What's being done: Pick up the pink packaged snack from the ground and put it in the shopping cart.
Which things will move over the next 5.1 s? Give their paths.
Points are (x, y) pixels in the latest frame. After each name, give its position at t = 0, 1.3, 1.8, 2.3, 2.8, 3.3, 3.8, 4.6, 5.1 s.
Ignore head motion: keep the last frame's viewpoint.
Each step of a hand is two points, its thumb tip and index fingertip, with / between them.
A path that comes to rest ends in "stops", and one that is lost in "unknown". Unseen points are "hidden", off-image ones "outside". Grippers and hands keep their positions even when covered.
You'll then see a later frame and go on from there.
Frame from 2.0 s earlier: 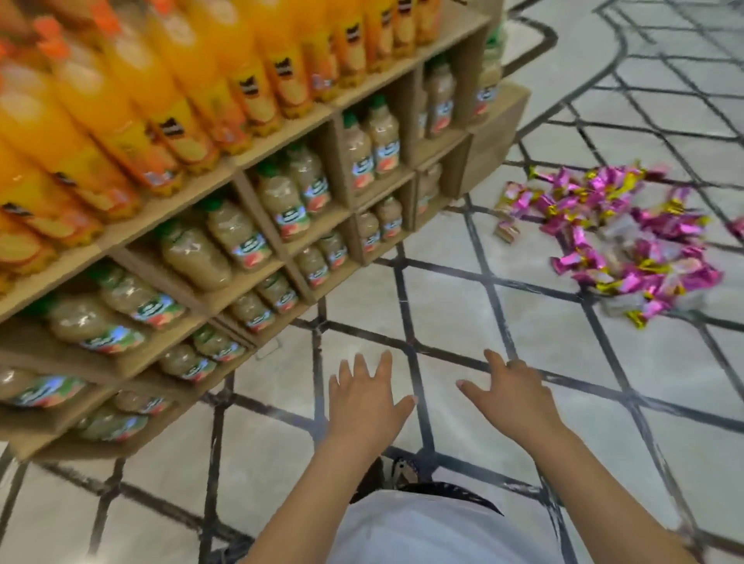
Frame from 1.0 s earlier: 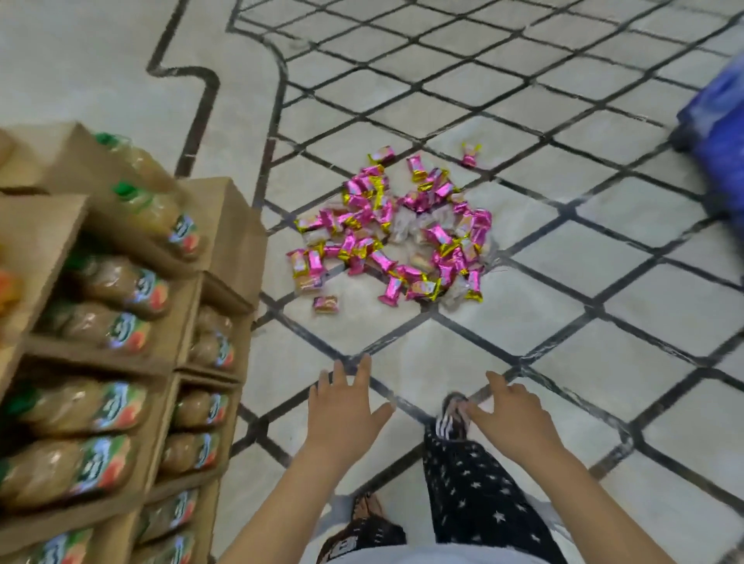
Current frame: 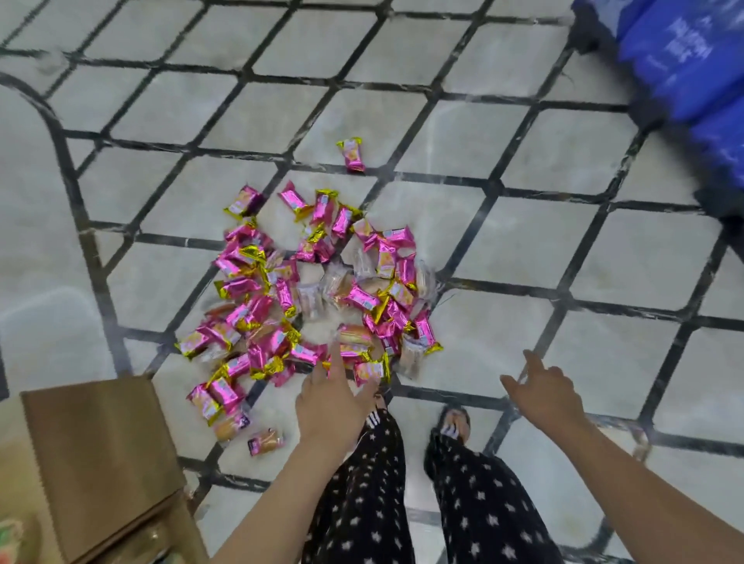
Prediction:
pink and gold snack packet: (425, 333) (445, 310) (489, 259) (574, 417) outside outside outside hidden hidden
pink and gold snack packet: (363, 299) (369, 283) (421, 249) (429, 364) outside outside outside hidden hidden
left hand: (375, 369)/(330, 333) (385, 285)/(359, 265) (439, 263)/(421, 215) (450, 392)/(456, 310) outside outside unknown
right hand: (502, 373)/(526, 350) (439, 313)/(460, 303) (480, 269)/(517, 240) (567, 425)/(625, 385) outside outside outside unknown

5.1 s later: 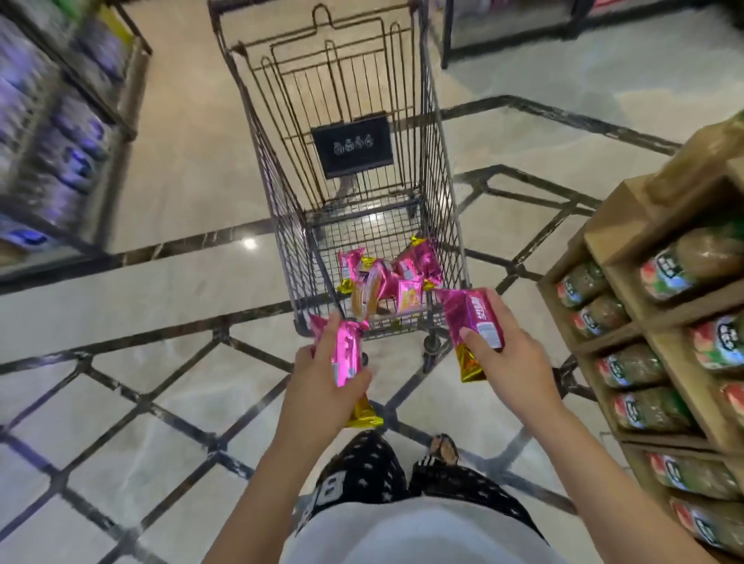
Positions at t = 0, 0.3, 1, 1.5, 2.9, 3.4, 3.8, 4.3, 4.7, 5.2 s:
pink and gold snack packet: (472, 326) (457, 274) (415, 212) hidden hidden hidden hidden hidden hidden hidden
pink and gold snack packet: (344, 355) (354, 315) (344, 245) stops
left hand: (371, 363)/(334, 305) (379, 296)/(351, 247) (377, 232)/(365, 206) (500, 254)/(502, 214) outside unknown
right hand: (466, 327)/(491, 286) (450, 270)/(472, 241) (412, 231)/(439, 231) (525, 332)/(565, 340) outside unknown

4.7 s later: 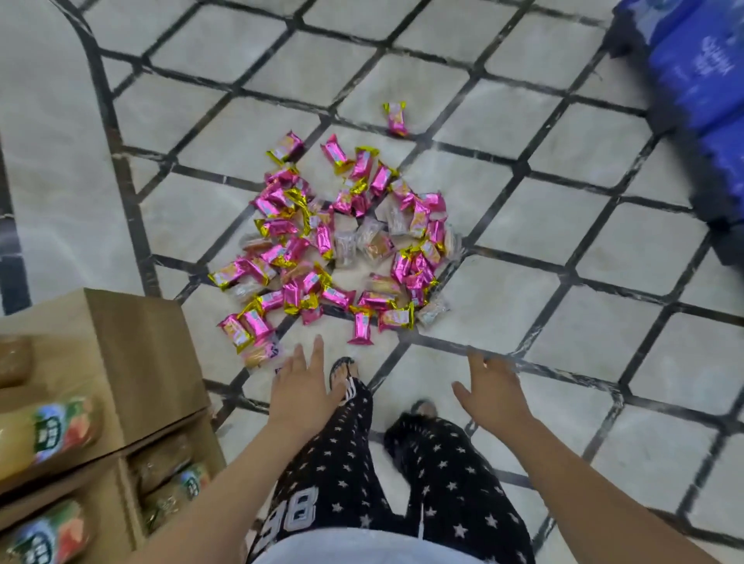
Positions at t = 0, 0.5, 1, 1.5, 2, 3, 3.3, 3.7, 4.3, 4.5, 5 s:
pink and gold snack packet: (362, 327) (362, 327) (361, 316) (350, 291) (355, 261) (469, 365) outside outside outside outside outside
pink and gold snack packet: (396, 316) (396, 316) (388, 325) (389, 289) (424, 251) (620, 478) outside outside outside outside outside
left hand: (344, 374)/(315, 330) (381, 322)/(362, 302) (370, 321)/(359, 304) (358, 299)/(349, 277) (368, 270)/(345, 237) (476, 385)/(495, 310) outside/(631, 519) outside outside outside outside
right hand: (453, 377)/(472, 343) (407, 321)/(405, 291) (396, 338)/(389, 313) (391, 304)/(390, 279) (424, 265)/(430, 232) (592, 488)/(687, 477) outside outside outside outside outside

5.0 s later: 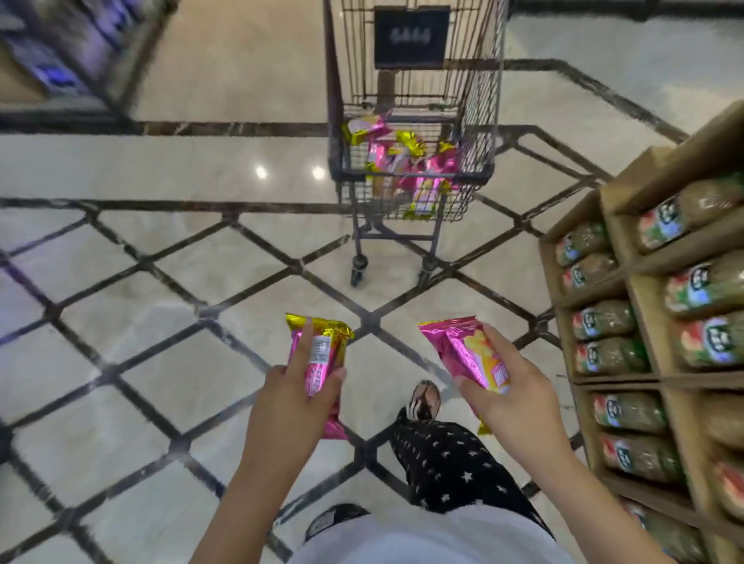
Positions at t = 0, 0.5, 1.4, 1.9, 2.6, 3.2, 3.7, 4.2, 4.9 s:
pink and gold snack packet: (317, 363) (385, 155) (385, 21) (403, 74) hidden hidden hidden hidden hidden
pink and gold snack packet: (468, 356) (501, 163) (437, 79) (445, 115) hidden hidden hidden hidden hidden
left hand: (342, 365)/(308, 312) (400, 178)/(376, 129) (402, 32)/(376, 11) (461, 161)/(466, 133) (566, 492)/(619, 469) outside outside unknown
right hand: (458, 376)/(482, 324) (487, 188)/(514, 150) (442, 92)/(489, 86) (504, 210)/(558, 218) outside outside outside outside outside

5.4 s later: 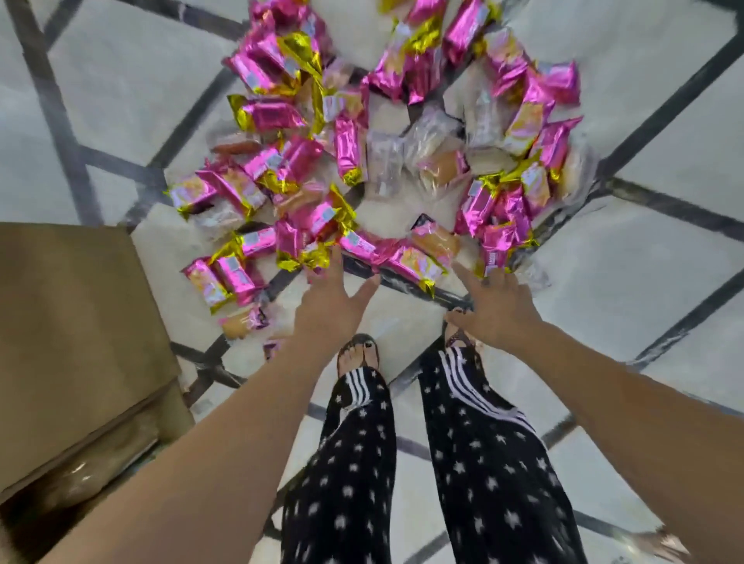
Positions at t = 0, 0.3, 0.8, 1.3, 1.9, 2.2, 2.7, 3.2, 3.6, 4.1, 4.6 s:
pink and gold snack packet: (360, 245) (360, 245) (360, 241) (350, 206) hidden hidden hidden hidden hidden hidden hidden
pink and gold snack packet: (415, 265) (415, 265) (407, 270) (439, 229) hidden hidden hidden hidden hidden hidden hidden
left hand: (388, 270)/(337, 237) (378, 241)/(339, 223) (369, 237)/(332, 218) (363, 211)/(343, 151) unknown
right hand: (443, 307)/(458, 256) (406, 279)/(413, 243) (406, 282)/(412, 252) (433, 249)/(460, 200) unknown

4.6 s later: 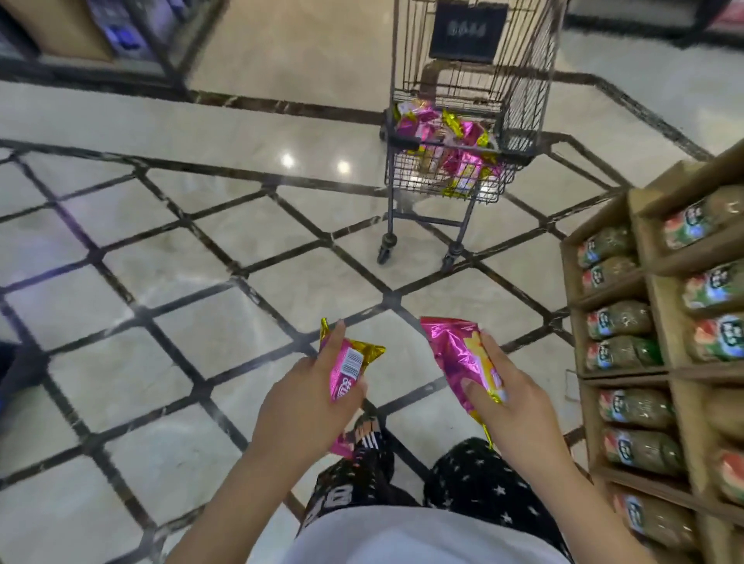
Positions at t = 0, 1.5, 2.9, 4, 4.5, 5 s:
pink and gold snack packet: (348, 373) (461, 43) hidden hidden hidden hidden
pink and gold snack packet: (464, 363) (517, 73) hidden hidden hidden hidden
left hand: (364, 373)/(338, 310) (471, 48)/(460, 17) (602, 356)/(644, 352) outside outside outside
right hand: (469, 377)/(484, 326) (512, 73)/(537, 67) (567, 502)/outside outside outside outside

